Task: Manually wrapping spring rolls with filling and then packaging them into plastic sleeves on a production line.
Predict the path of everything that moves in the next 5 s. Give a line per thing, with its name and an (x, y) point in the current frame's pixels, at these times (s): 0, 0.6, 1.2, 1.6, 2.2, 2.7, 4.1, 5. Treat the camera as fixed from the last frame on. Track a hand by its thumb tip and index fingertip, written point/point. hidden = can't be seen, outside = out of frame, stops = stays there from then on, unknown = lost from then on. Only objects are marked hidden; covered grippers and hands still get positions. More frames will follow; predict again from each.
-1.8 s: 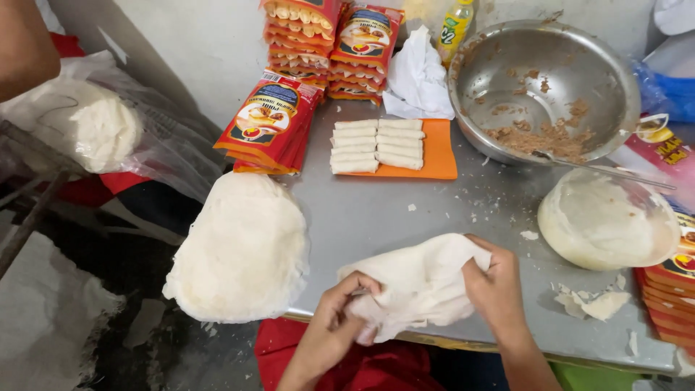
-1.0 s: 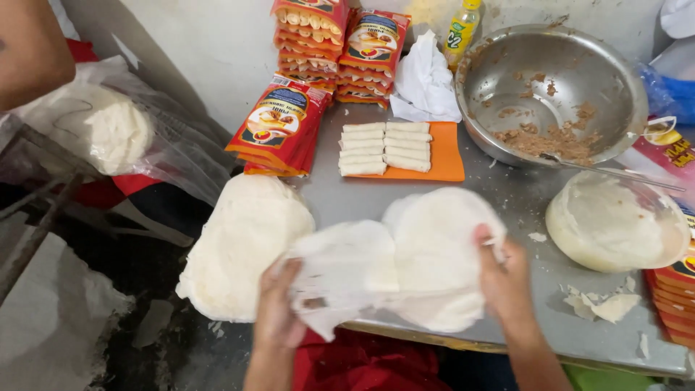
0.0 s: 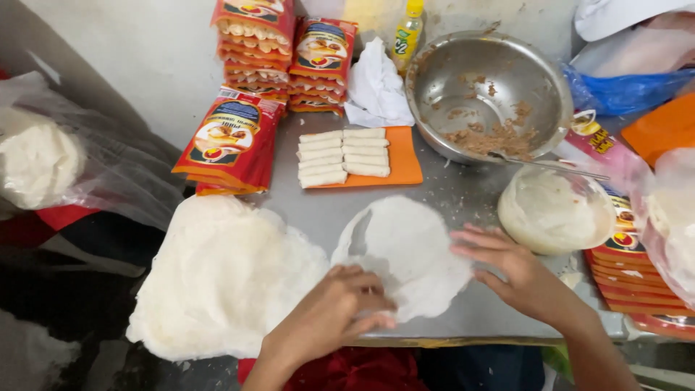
thin torn spring roll wrapper: (402, 256) (395, 282) (388, 271) (394, 277) stops
metal fork: (548, 165) (548, 165) (548, 165) (542, 154) (533, 139) (489, 239) (526, 128) (499, 169)
dollop of brown meat filling: hidden hidden hidden hidden (495, 143) (442, 249) hidden (400, 301)
left hand: (394, 316)/(391, 310) (389, 302)/(388, 288) (411, 354)/(436, 330) (425, 349)/(448, 316) (465, 193)/(479, 162) (440, 266)/(444, 230) (389, 272)/(376, 261) (384, 346)/(401, 305)
right hand: (487, 267)/(457, 241) (561, 190)/(537, 195) (379, 294)/(354, 273) (493, 154)/(502, 147) (513, 145)/(517, 143) (475, 233)/(474, 244) (552, 119)/(542, 129) (518, 174)/(498, 169)

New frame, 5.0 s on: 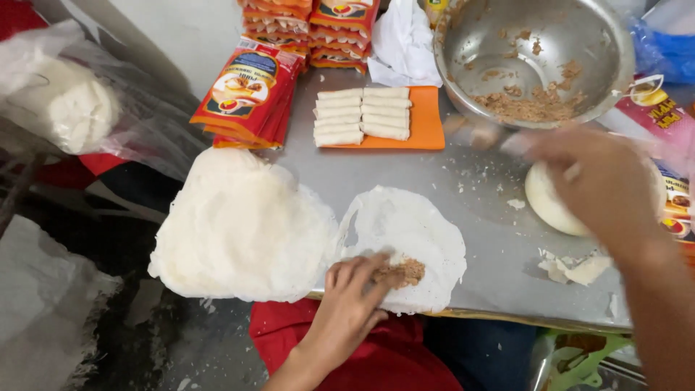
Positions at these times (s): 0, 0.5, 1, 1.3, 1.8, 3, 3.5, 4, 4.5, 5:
thin torn spring roll wrapper: (402, 249) (387, 212) (393, 227) (396, 229) (385, 219) (393, 218) (392, 210) (390, 208) (388, 201) (384, 182)
metal fork: (521, 142) (565, 115) stops
dollop of brown meat filling: (402, 273) (398, 263) (395, 253) (394, 252) hidden hidden hidden hidden hidden hidden
left hand: (381, 314)/(401, 276) (392, 234)/(394, 208) (357, 259)/(360, 253) (343, 265)/(342, 245) (391, 263)/(393, 238) (388, 248)/(396, 240) (391, 237)/(388, 227) (383, 235)/(384, 218) (379, 204)/(380, 200) (365, 181)/(366, 182)
right hand: (543, 149)/(521, 143) (404, 225)/(397, 222) (426, 257)/(411, 243) (450, 256)/(437, 244) (404, 248)/(391, 245) (400, 240)/(392, 229) (398, 235)/(398, 224) (398, 226)/(398, 227) (399, 196)/(398, 203) (394, 169)/(391, 176)

